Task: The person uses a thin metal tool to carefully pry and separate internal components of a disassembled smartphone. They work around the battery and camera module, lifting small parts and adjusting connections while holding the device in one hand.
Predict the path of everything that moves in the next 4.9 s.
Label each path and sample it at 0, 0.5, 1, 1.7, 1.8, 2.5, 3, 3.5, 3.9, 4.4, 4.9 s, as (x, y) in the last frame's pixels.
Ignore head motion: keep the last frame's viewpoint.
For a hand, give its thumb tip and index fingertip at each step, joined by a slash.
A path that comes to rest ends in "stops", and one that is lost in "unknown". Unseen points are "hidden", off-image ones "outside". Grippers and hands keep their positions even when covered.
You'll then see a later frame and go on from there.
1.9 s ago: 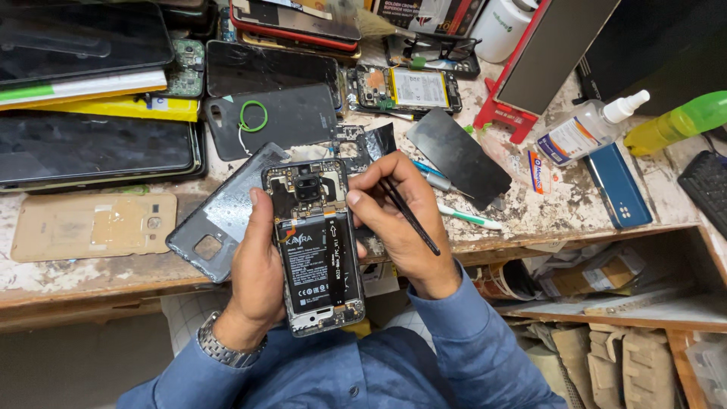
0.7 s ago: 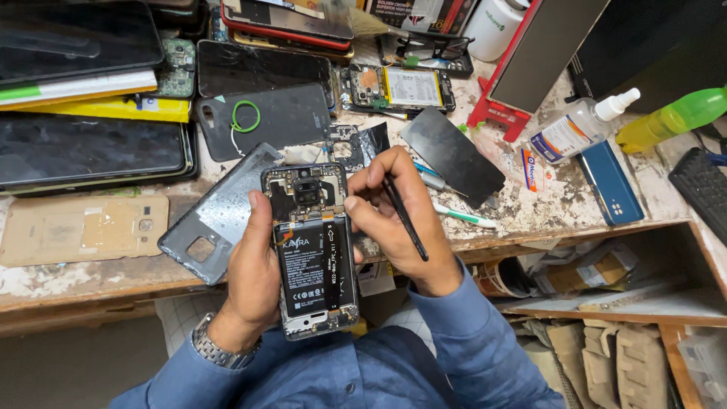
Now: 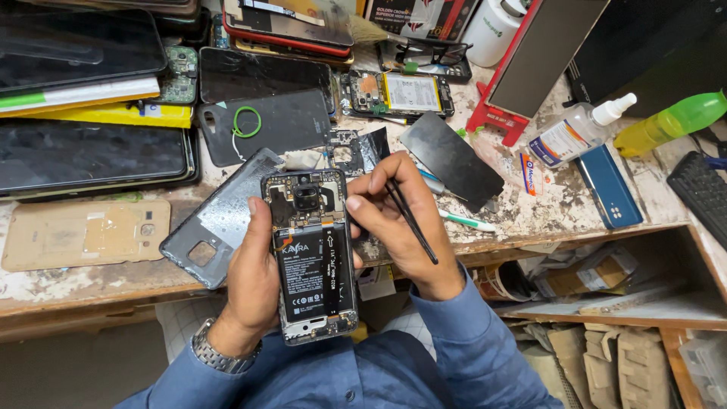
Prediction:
opened smartphone with exposed battery: (310, 256) (312, 259) (317, 261) (323, 262) (322, 261) (309, 256) (313, 260) (319, 262) (307, 251) (301, 254) (292, 248)
black metal tweezers: (412, 220) (406, 221) (407, 215) (380, 224) (386, 229) (466, 261) (481, 291) (501, 330) (521, 370) (415, 336) (383, 361)
left hand: (252, 201)/(337, 209) (256, 201)/(340, 212) (262, 204)/(339, 208) (274, 206)/(331, 212) (269, 205)/(338, 214) (249, 196)/(334, 202) (250, 202)/(334, 203) (254, 203)/(340, 205) (234, 204)/(323, 198) (225, 212)/(317, 202) (221, 219)/(319, 207)
right hand: (356, 201)/(376, 192) (354, 182)/(377, 181) (359, 186)/(387, 180) (369, 188)/(378, 192) (374, 191)/(382, 194) (425, 214)/(453, 218) (552, 384)/(601, 371) unknown

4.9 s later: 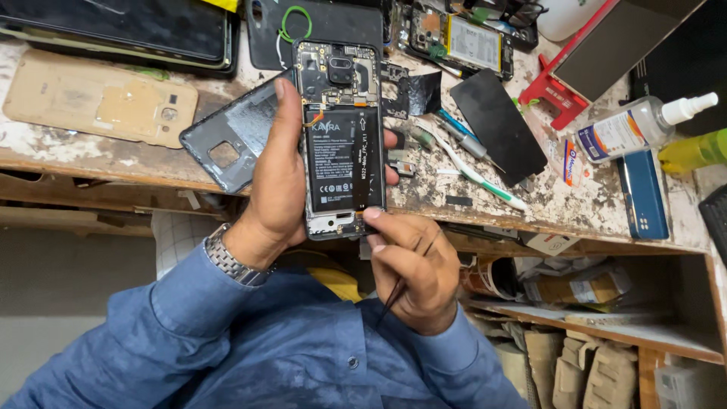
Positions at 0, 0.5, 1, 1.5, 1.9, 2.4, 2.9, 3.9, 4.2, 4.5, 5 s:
opened smartphone with exposed battery: (341, 140) (338, 138) (342, 149) (352, 155) (358, 158) (359, 164) (364, 169) (374, 166) stops
black metal tweezers: (406, 278) (440, 245) (470, 216) (471, 215) (472, 209) (472, 208) (466, 212) (485, 149) (459, 142) (453, 83) (461, 134)
left hand: (276, 84)/(376, 107) (273, 83)/(368, 101) (266, 93)/(377, 118) (280, 96)/(389, 133) (288, 104)/(394, 136) (291, 112)/(392, 142) (300, 114)/(397, 143) (310, 108)/(398, 138) (314, 110)/(395, 138) (322, 110)/(401, 144) (325, 110)/(403, 142)
right hand: (371, 235)/(388, 244) (377, 232)/(392, 242) (444, 163)/(464, 163) (445, 165)/(463, 165) (442, 165)/(461, 164) (441, 167)/(459, 166) (438, 167)/(454, 166) (451, 98)/(477, 93) (441, 97)/(458, 87) (418, 131)/(434, 87) (447, 104)/(467, 105)

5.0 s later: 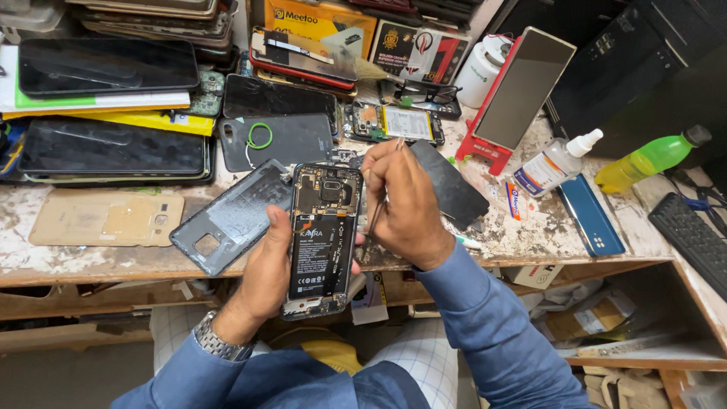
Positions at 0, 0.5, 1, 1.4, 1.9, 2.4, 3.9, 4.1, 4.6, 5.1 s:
opened smartphone with exposed battery: (323, 240) (322, 240) (317, 240) (312, 235) (299, 231) (290, 226) (295, 224) (296, 223) (292, 223) (302, 227)
black metal tweezers: (382, 200) (405, 211) (427, 208) (465, 247) (425, 274) (405, 311) (363, 268) (389, 264) (402, 266) (395, 256)
left hand: (269, 206)/(346, 215) (270, 205)/(347, 214) (260, 198)/(343, 211) (251, 192)/(341, 208) (232, 191)/(325, 195) (229, 198)/(323, 202) (243, 208)/(324, 202) (241, 206)/(325, 201) (231, 200)/(325, 203) (247, 205)/(326, 207)
right hand: (368, 180)/(377, 179) (382, 180)/(396, 187) (424, 189)/(435, 182) (450, 210)/(435, 196) (396, 255)/(407, 238) (373, 271)/(366, 258) (348, 236)/(351, 234) (376, 229)/(378, 230) (369, 234)/(374, 225) (347, 231)/(361, 227)

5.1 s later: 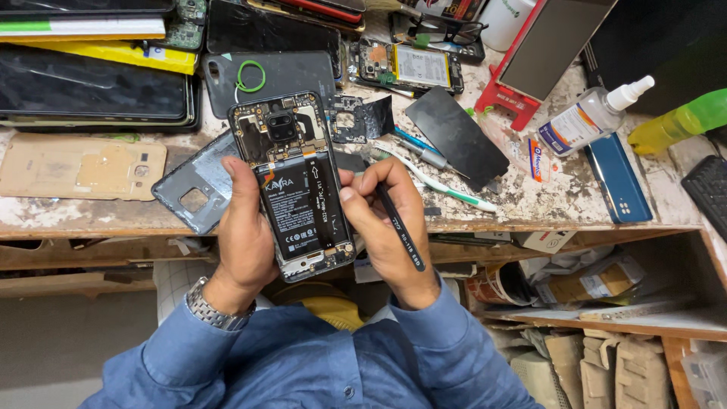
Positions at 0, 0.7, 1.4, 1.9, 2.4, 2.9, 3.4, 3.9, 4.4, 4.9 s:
opened smartphone with exposed battery: (293, 186) (291, 183) (280, 176) (278, 176) (278, 178) (280, 178) (286, 181) (289, 186) (284, 180) (280, 179)
black metal tweezers: (399, 224) (385, 226) (392, 249) (383, 258) (377, 254) (378, 251) (377, 249) (377, 251) (388, 253) (376, 254)
left hand: (227, 158)/(322, 164) (289, 168)/(311, 156) (277, 160)/(304, 148) (283, 164)/(309, 153) (285, 166)/(306, 152) (290, 168)/(312, 157) (297, 173)/(314, 161) (300, 177)/(316, 164) (290, 166)/(316, 158) (286, 163)/(314, 154)
right hand: (345, 192)/(362, 189) (342, 182)/(359, 184) (363, 241)/(371, 222) (350, 229)/(362, 219) (343, 218)/(355, 214) (345, 216)/(356, 212) (344, 210)/(356, 206) (346, 209)/(355, 204) (354, 221)/(371, 209) (348, 219)/(358, 210)

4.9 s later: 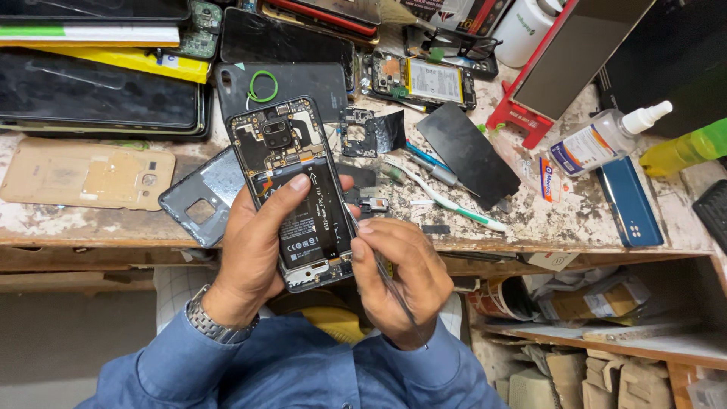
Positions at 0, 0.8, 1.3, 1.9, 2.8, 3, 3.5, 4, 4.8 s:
black metal tweezers: (386, 276) (387, 275) (387, 273) (388, 237) (461, 205) (456, 218) (474, 237) (414, 277) (413, 284)
right hand: (359, 238)/(370, 230) (359, 231)/(369, 226) (360, 233)/(370, 227) (350, 200)/(358, 193) (451, 169)/(456, 167) (444, 184)/(445, 172) (442, 203)/(445, 196) (374, 254)/(389, 245) (392, 236)/(405, 246)

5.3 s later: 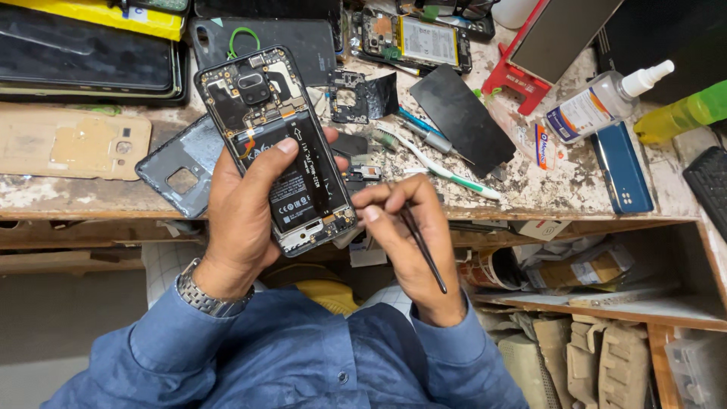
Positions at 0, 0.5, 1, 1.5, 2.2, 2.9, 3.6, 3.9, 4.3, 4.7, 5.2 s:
black metal tweezers: (418, 236) (403, 232) (404, 231) (408, 231) (403, 227) (398, 241) (406, 257) (399, 254) (407, 254) (397, 256) (381, 250)
right hand: (372, 209)/(392, 205) (354, 206)/(377, 204) (351, 205)/(377, 203) (353, 205)/(379, 203) (352, 199)/(377, 199) (354, 208)/(380, 206) (362, 228)/(387, 221) (357, 223)/(380, 221) (366, 219)/(383, 222) (357, 219)/(385, 219) (364, 215)/(379, 222)

